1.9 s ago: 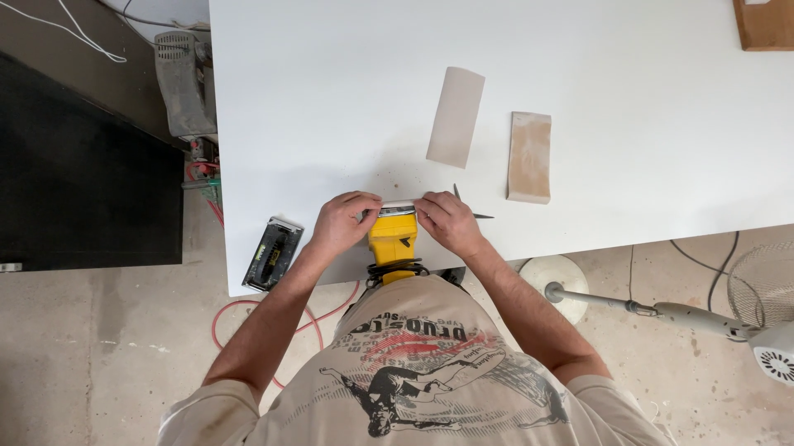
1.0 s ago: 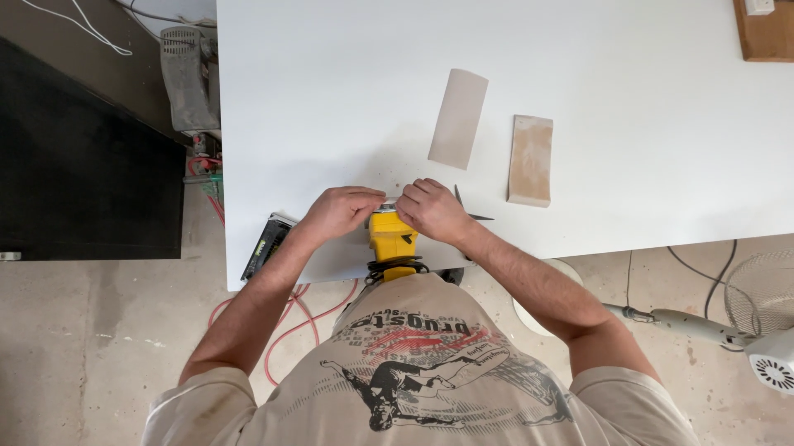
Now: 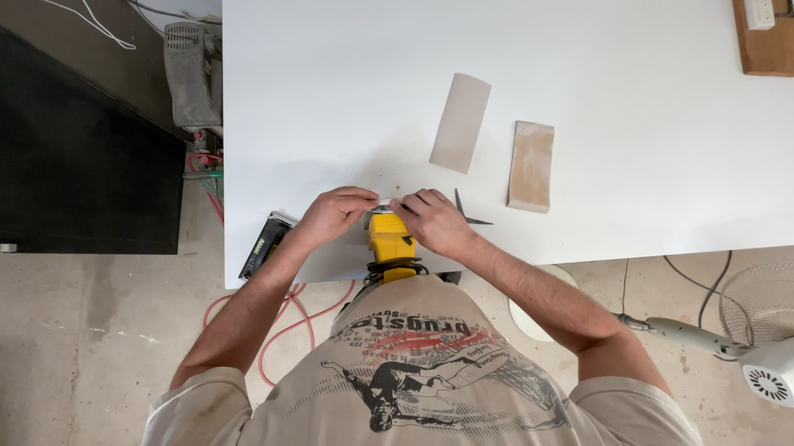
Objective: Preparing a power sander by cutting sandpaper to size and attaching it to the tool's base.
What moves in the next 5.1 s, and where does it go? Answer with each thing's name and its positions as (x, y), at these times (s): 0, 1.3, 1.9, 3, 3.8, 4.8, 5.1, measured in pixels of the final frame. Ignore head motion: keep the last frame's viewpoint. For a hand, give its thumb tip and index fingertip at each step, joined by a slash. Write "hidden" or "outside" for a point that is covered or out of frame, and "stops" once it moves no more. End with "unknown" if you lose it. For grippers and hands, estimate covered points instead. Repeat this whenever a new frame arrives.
yellow power sander: (393, 242) (388, 256) (389, 258) (395, 253) (392, 261) stops
left hand: (364, 208)/(376, 206) (379, 227)/(385, 215) (359, 218)/(378, 214) (373, 224)/(384, 214) (387, 229)/(396, 219) (393, 233)/(401, 226) (394, 237)/(403, 226)
right hand: (401, 213)/(397, 208) (408, 229)/(411, 209) (410, 225)/(408, 216) (423, 219)/(418, 212) (407, 231)/(401, 223) (410, 229)/(403, 213) (410, 234)/(403, 226)

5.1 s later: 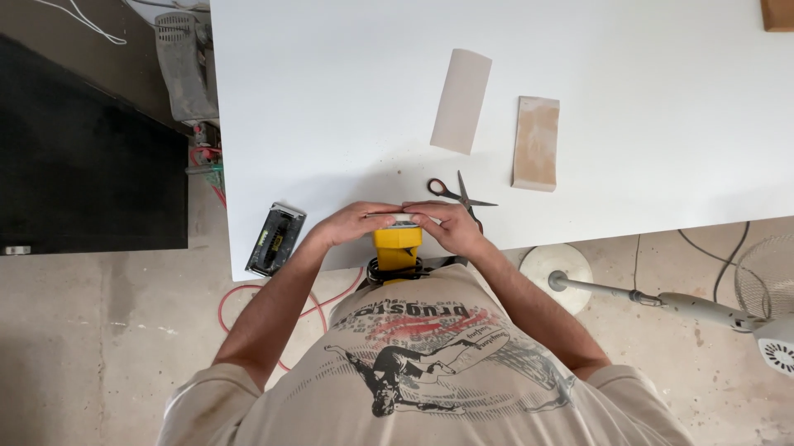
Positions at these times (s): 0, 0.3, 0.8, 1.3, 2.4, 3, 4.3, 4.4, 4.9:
yellow power sander: (397, 248) (395, 245) (397, 242) (395, 243) (401, 225) (377, 216) (416, 377) (376, 422) outside
left hand: (396, 220)/(405, 209) (396, 217)/(402, 208) (404, 221)/(409, 210) (394, 218)/(400, 206) (374, 225)/(362, 199) (388, 259)/(349, 228) (421, 388)/(413, 377) (383, 416)/(379, 409) outside
right hand: (411, 217)/(404, 209) (409, 215)/(401, 207) (401, 267)/(410, 212) (403, 245)/(399, 214) (421, 225)/(423, 181) (393, 199)/(407, 160) (426, 264)/(405, 221) (396, 302)/(372, 263) (201, 441)/(199, 432)

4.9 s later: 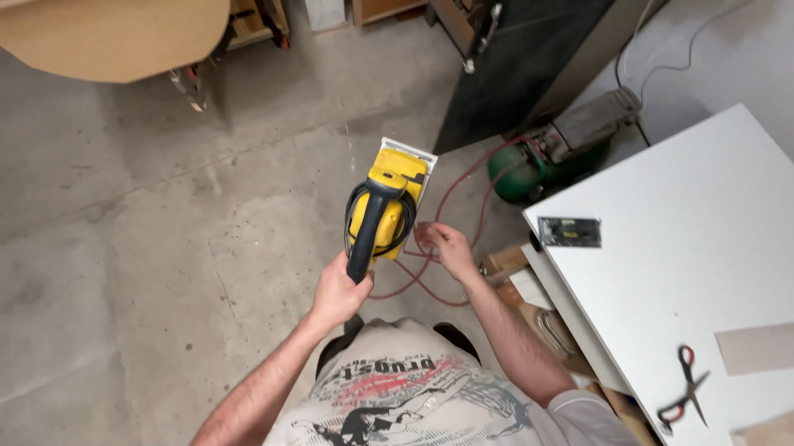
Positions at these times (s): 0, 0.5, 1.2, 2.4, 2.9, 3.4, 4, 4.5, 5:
yellow power sander: (387, 208) (332, 13) outside outside outside outside outside hidden hidden
left hand: (373, 271)/(359, 267) (326, 108)/(318, 110) outside outside outside outside (386, 59)/(375, 102) (466, 239)/(493, 244) (571, 231)/(562, 221)
right hand: (428, 228)/(425, 224) (378, 128)/(376, 131) outside (528, 34)/(528, 33) (503, 44)/(500, 50) outside (363, 85)/(382, 99) (401, 259)/(406, 261) (512, 400)/(502, 391)

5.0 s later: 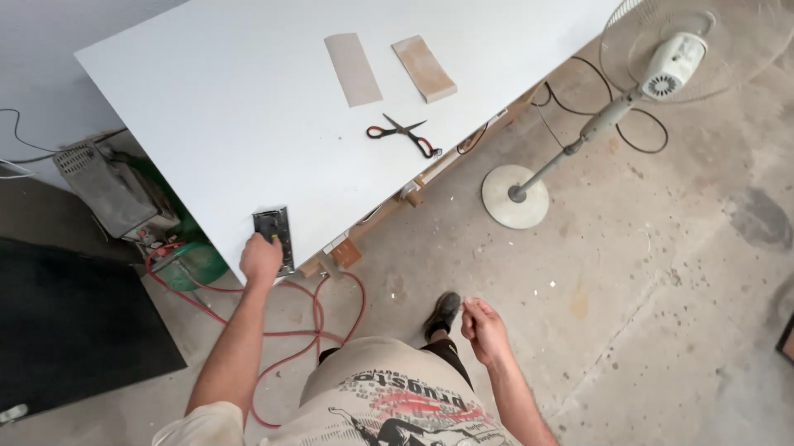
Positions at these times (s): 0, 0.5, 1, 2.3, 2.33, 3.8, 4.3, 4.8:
black hand sanding block with blue pad: (274, 240) (402, 169) (382, 138) (390, 94) (388, 97) (394, 70) (390, 78) (387, 81)
red and black scissors: (403, 130) (403, 130) (405, 127) (485, 70) stops
worn tan sandpaper sheet: (423, 68) (423, 68) (423, 68) (425, 69) (424, 68) (403, 24) (409, 19) (399, 28)
left hand: (275, 237)/(263, 244) (383, 185)/(382, 175) (388, 118)/(372, 132) (368, 76)/(384, 73) (366, 83)/(384, 77) (389, 89)/(378, 49) (359, 56)/(367, 60) (354, 51)/(370, 60)
right hand: (467, 298)/(462, 309) (441, 167)/(430, 163) (423, 126)/(421, 131) (446, 81)/(457, 75) (445, 79)/(454, 74) (415, 47)/(415, 20) (403, 53)/(407, 15) (418, 30)/(417, 15)

